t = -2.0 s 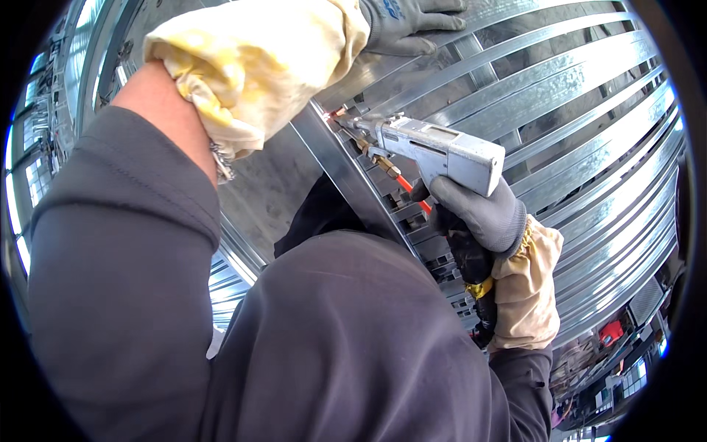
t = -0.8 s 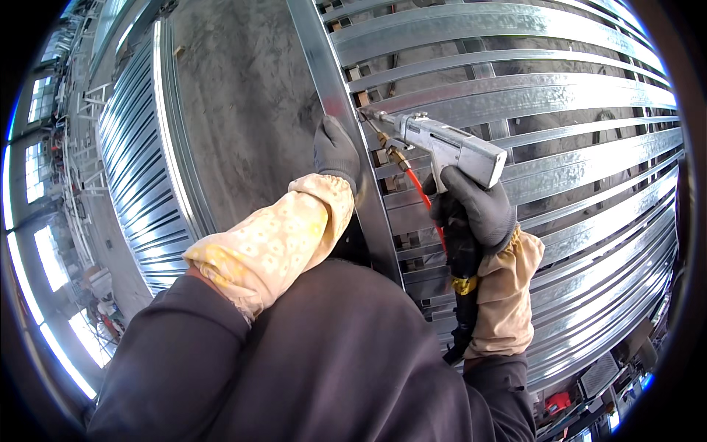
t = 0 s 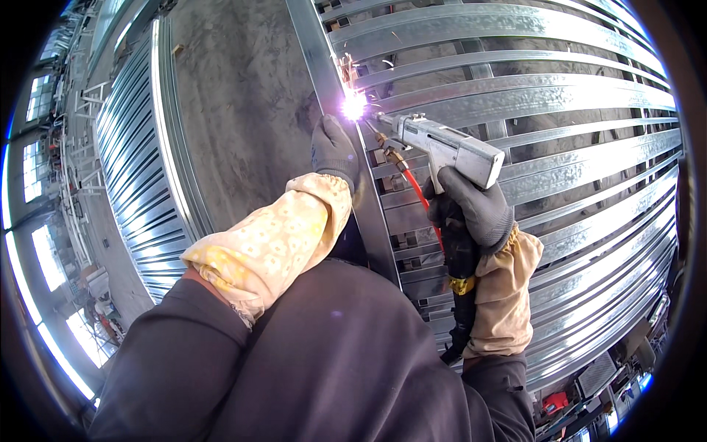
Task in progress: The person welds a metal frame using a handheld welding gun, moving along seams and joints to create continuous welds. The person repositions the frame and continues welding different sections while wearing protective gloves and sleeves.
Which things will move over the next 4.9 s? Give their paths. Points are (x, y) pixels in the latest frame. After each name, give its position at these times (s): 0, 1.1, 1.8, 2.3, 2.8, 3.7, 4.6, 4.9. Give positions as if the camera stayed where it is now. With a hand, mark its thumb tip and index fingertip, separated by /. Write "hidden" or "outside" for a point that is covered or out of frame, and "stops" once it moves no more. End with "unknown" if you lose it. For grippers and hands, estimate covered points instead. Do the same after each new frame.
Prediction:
silver handheld welding gun: (451, 152) (453, 161) (454, 166) (455, 170) (457, 172) (463, 202) stops
right hand: (442, 172)/(428, 168) (445, 184)/(435, 190) (445, 188)/(436, 196) (445, 192)/(436, 201) (450, 190)/(438, 183) (457, 222)/(445, 210) (453, 225)/(442, 214) (453, 225)/(443, 216)

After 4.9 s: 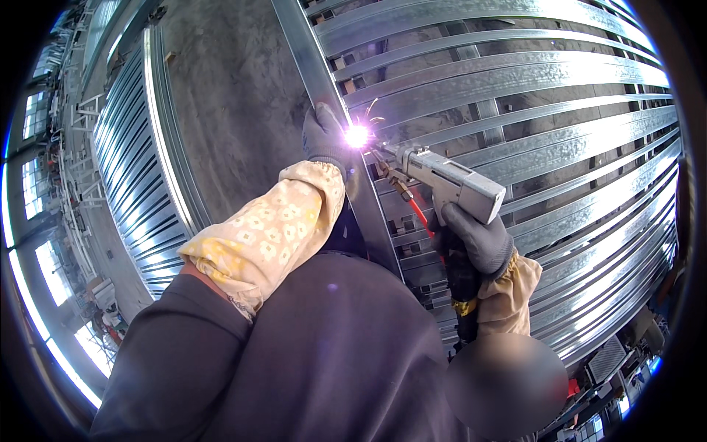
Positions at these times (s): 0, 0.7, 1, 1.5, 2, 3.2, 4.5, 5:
silver handheld welding gun: (453, 182) (455, 184) (511, 198) outside hidden hidden (498, 298) (482, 215)
left hand: (320, 102)/(329, 110) (323, 104)/(325, 107) (324, 103)/(328, 107) (335, 99)/(338, 104) (343, 93)/(340, 102) (372, 301)/(380, 282) (404, 141)/(399, 91) (422, 142)/(451, 76)
right hand: (445, 205)/(435, 198) (448, 207)/(439, 195) (507, 231)/(501, 204) outside/(555, 439) outside (531, 411)/(530, 391) (495, 322)/(493, 295) (485, 238)/(468, 229)

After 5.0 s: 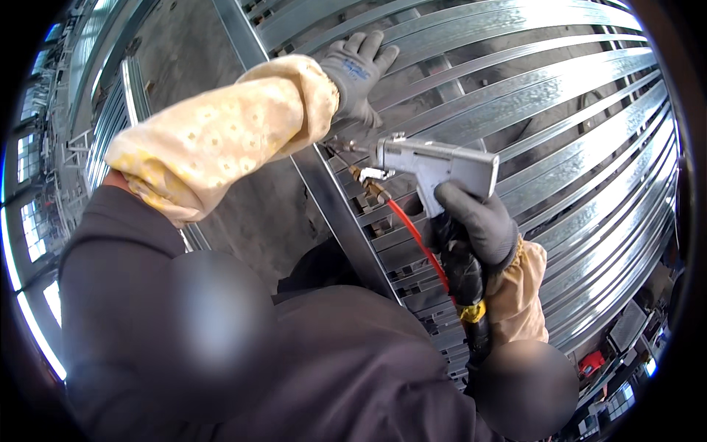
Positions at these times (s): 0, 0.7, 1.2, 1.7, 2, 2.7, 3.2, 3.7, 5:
silver handheld welding gun: (437, 166) (422, 141) (418, 141) (417, 142) (417, 141) (421, 147) (424, 152) (451, 217) (432, 182)
right hand: (445, 189)/(427, 186) (427, 156)/(415, 175) (421, 159)/(411, 172) (421, 158)/(410, 173) (420, 158)/(409, 172) (423, 166)/(411, 168) (427, 177)/(414, 175) (450, 246)/(439, 219) (434, 202)/(421, 196)

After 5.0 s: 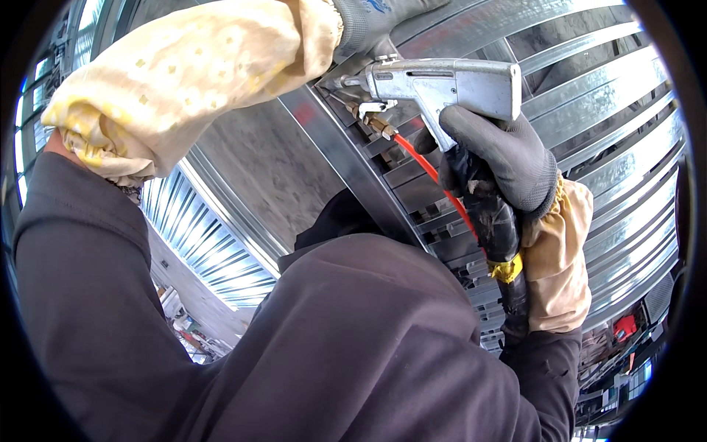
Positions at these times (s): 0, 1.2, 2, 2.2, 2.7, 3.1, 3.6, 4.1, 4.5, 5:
silver handheld welding gun: (444, 90) (442, 84) (450, 97) (452, 100) (455, 108) (458, 114) (462, 122) (466, 129) (471, 138) (474, 148)
right hand: (447, 116)/(433, 112) (448, 110)/(434, 125) (452, 126)/(438, 114) (451, 132)/(438, 121) (454, 140)/(441, 127) (458, 146)/(445, 129) (462, 157)/(447, 133) (466, 167)/(450, 142) (468, 174)/(454, 149) (471, 186)/(460, 155)

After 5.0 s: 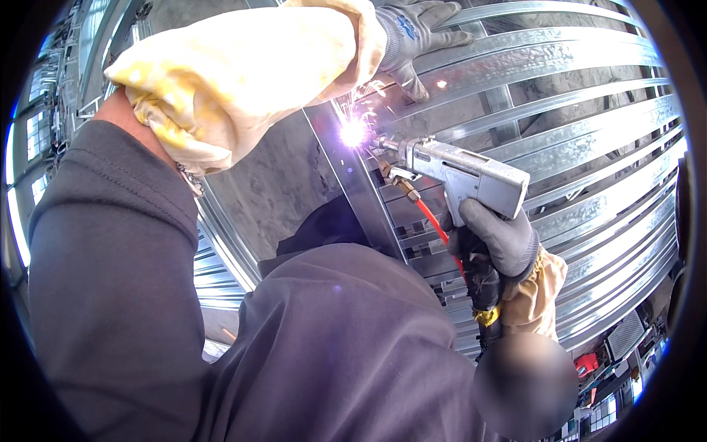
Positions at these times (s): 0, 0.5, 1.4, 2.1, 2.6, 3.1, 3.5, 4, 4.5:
silver handheld welding gun: (467, 175) (468, 184) (475, 227) (465, 217) (460, 199) (459, 199) (460, 204) (461, 211) (474, 237)
right hand: (463, 207)/(453, 180) (465, 217)/(454, 187) (464, 259)/(460, 223) (458, 247)/(452, 215) (457, 228)/(448, 206) (456, 228)/(447, 210) (456, 231)/(446, 214) (458, 238)/(446, 213) (466, 264)/(460, 234)

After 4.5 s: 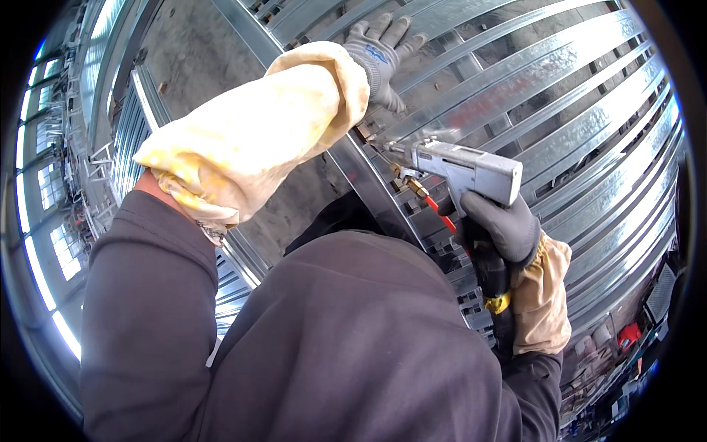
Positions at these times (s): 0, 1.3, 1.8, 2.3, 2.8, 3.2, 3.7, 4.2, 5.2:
silver handheld welding gun: (466, 171) (444, 155) (439, 152) (432, 152) (436, 152) (437, 156) (442, 160) (441, 165) (448, 171)
left hand: (401, 99)/(420, 33) (418, 117)/(427, 56) (415, 113)/(423, 59) (409, 100)/(423, 58) (404, 93)/(420, 60) (406, 121)/(420, 57) (412, 128)/(421, 55) stops
right hand: (464, 199)/(453, 177) (442, 181)/(428, 162) (437, 174)/(423, 160) (436, 172)/(420, 159) (435, 173)/(420, 159) (436, 178)/(421, 162) (439, 183)/(424, 164) (438, 190)/(423, 169) (447, 194)/(432, 175)

